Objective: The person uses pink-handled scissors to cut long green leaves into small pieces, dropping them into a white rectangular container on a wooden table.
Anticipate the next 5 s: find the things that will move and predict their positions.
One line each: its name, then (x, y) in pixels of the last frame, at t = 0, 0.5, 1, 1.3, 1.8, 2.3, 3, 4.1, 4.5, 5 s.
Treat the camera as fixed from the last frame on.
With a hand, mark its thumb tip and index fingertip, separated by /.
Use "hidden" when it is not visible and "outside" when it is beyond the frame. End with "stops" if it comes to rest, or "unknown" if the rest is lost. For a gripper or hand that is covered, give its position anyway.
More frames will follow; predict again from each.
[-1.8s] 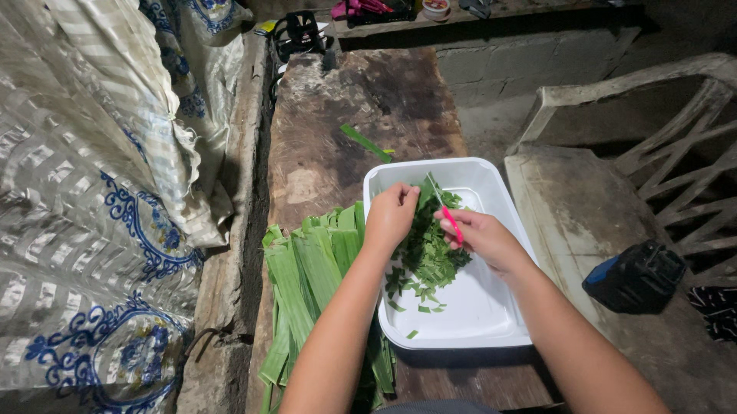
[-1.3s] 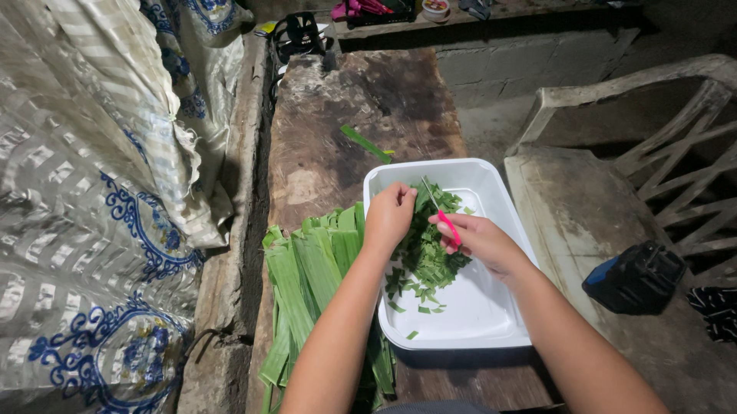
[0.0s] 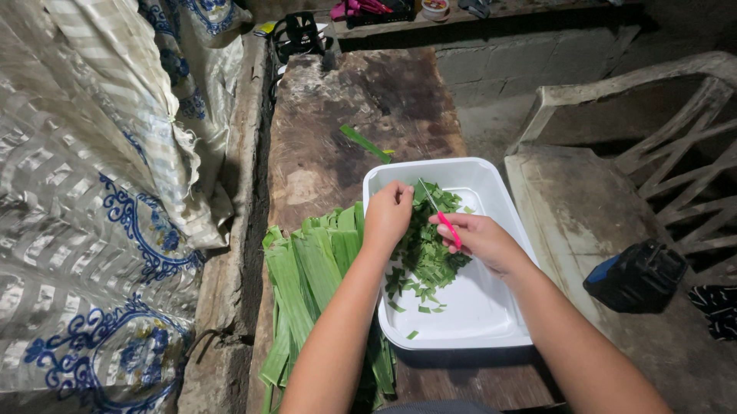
pink-handled scissors: (440, 214) (437, 218) (436, 218) (438, 216) (437, 217) (440, 213) (443, 213) (401, 288) (397, 315) (439, 229)
white rectangular container: (451, 255) (451, 255) (451, 255) (451, 255) (451, 255) (451, 255) (451, 255) (456, 276) (456, 287) (456, 277)
bunch of long green leaves: hidden hidden hidden hidden hidden hidden (361, 215) (386, 159) (410, 179) (411, 191)
left hand: (411, 187)/(407, 196) (409, 188)/(405, 196) (409, 186)/(404, 196) (409, 185)/(404, 195) (411, 188)/(409, 192) (422, 189)/(411, 200) (365, 225)/(346, 221) (379, 162)/(373, 162) (401, 178)/(399, 181) (409, 188)/(405, 190)
right hand: (442, 228)/(431, 222) (439, 232)/(428, 225) (437, 233)/(427, 227) (440, 229)/(428, 223) (437, 233)/(426, 226) (442, 229)/(430, 220) (442, 226)/(432, 217) (401, 305)/(388, 296) (395, 334)/(385, 324) (443, 222)/(429, 233)

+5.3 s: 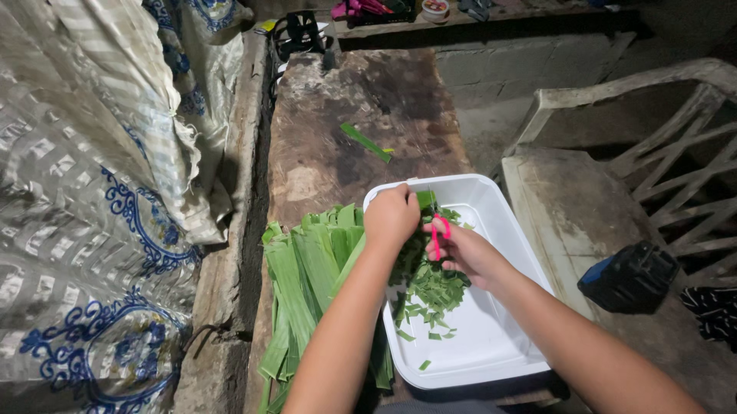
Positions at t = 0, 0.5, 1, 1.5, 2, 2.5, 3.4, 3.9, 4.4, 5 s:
bunch of long green leaves: (412, 201) (360, 230) (359, 228) (357, 227) (356, 230) stops
right hand: (438, 221)/(425, 232) (438, 221)/(427, 234) (439, 219)/(427, 232) (443, 229)/(426, 237) (442, 236)/(426, 237) (441, 238)/(427, 242) (435, 249)/(426, 243) (449, 231)/(435, 236) (445, 233)/(429, 237) (437, 246)/(425, 242)

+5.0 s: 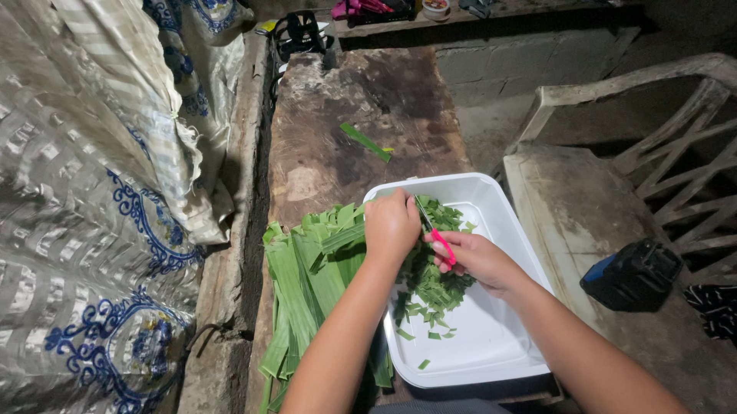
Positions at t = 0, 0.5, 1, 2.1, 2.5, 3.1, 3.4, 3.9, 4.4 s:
pink-handled scissors: (434, 232) (449, 225) (444, 227) (439, 231) (446, 224) (442, 227) (444, 227) (437, 230) (443, 228)
bunch of long green leaves: (356, 235) (358, 229) (356, 230) (357, 230) (358, 224) stops
right hand: (438, 245)/(426, 242) (452, 232)/(440, 236) (447, 235)/(434, 239) stops

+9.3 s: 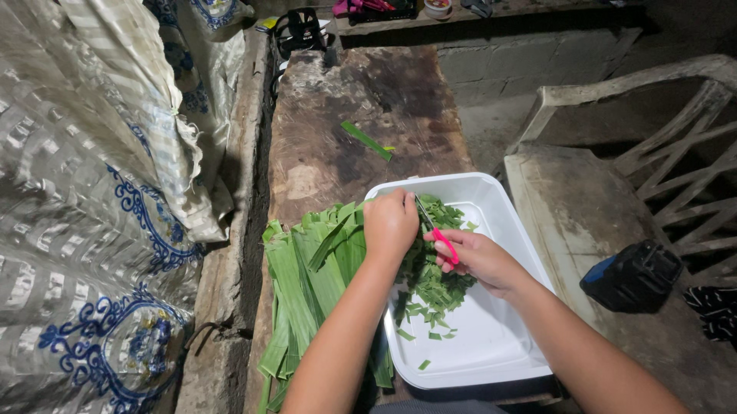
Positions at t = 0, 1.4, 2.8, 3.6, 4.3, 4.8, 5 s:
pink-handled scissors: (435, 231) (442, 227) (443, 224) (443, 226) (448, 220) (444, 225) (445, 226)
bunch of long green leaves: (351, 219) (351, 219) (349, 221) (358, 248) stops
left hand: (412, 195)/(408, 202) (412, 195)/(407, 203) (403, 211)/(400, 205) (416, 196)/(414, 202) stops
right hand: (438, 244)/(425, 240) (443, 236)/(430, 234) (447, 233)/(433, 231) (444, 238)/(430, 231) (450, 229)/(437, 231) stops

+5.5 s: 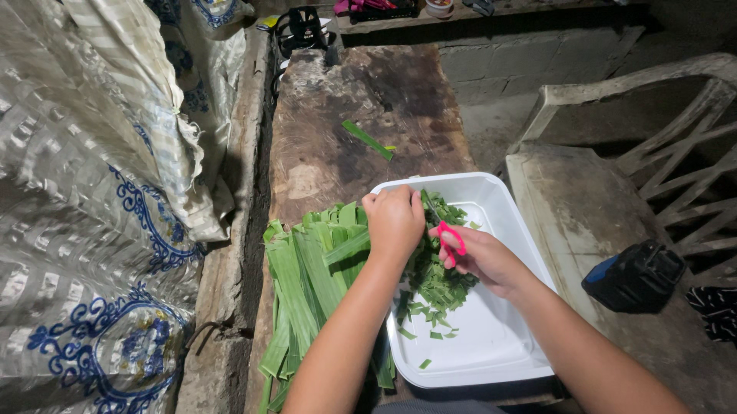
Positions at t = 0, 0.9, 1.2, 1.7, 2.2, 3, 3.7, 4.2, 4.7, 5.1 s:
bunch of long green leaves: (360, 241) (423, 196) (425, 196) (425, 197) (424, 197) (428, 195) (427, 195) (425, 198) (424, 198) (430, 195)
right hand: (447, 234)/(432, 236) (459, 224)/(443, 226) (451, 229)/(439, 227) (450, 230)/(436, 230) (450, 231)/(435, 234) (452, 228)/(439, 228) (453, 229)/(438, 232) (450, 234)/(436, 235) (446, 236)/(433, 235) (455, 226)/(441, 227)

